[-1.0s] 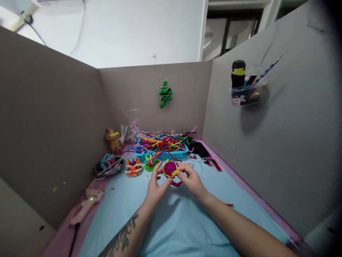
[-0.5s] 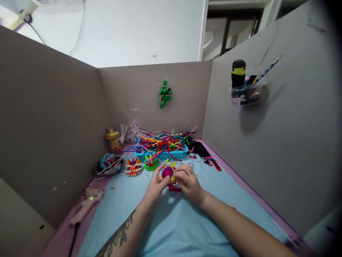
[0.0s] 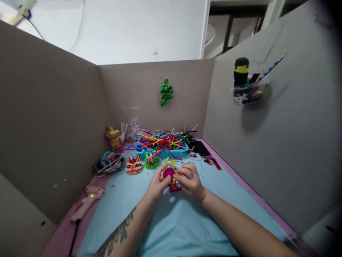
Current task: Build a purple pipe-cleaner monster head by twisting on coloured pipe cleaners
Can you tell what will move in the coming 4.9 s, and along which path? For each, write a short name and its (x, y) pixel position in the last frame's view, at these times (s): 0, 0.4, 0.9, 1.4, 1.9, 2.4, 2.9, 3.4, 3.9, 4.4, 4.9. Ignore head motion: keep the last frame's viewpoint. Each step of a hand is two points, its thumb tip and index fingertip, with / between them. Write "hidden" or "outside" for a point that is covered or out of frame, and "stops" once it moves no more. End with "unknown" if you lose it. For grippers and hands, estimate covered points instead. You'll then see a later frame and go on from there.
left hand: (171, 177)/(169, 165) (167, 172)/(162, 161) (171, 176)/(160, 160) (168, 174)/(159, 161) (167, 172)/(159, 161) (168, 173)/(160, 161) (168, 173)/(161, 163) (168, 173)/(161, 163) (169, 173)/(159, 163) (168, 173)/(161, 163) (168, 176)/(165, 162)
right hand: (180, 178)/(173, 178) (179, 177)/(174, 176) (172, 174)/(175, 178) (174, 174)/(177, 179) (173, 174)/(175, 179) (174, 174)/(175, 179) (173, 175)/(176, 178) (173, 175)/(177, 179) (172, 176)/(174, 179) (178, 172)/(175, 171) (178, 175)/(176, 177)

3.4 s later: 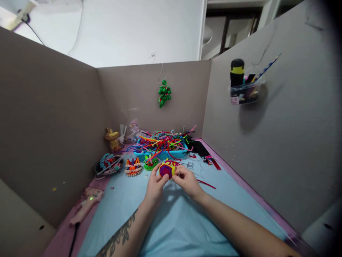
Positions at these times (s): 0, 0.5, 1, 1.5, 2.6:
left hand: (168, 175)/(161, 164) (168, 175)/(159, 164) (167, 174)/(161, 165) (167, 177)/(164, 164) (160, 171)/(158, 164)
right hand: (173, 176)/(177, 180) (172, 177)/(174, 180) (178, 173)/(174, 172) (177, 176)/(175, 178) (177, 169)/(180, 168)

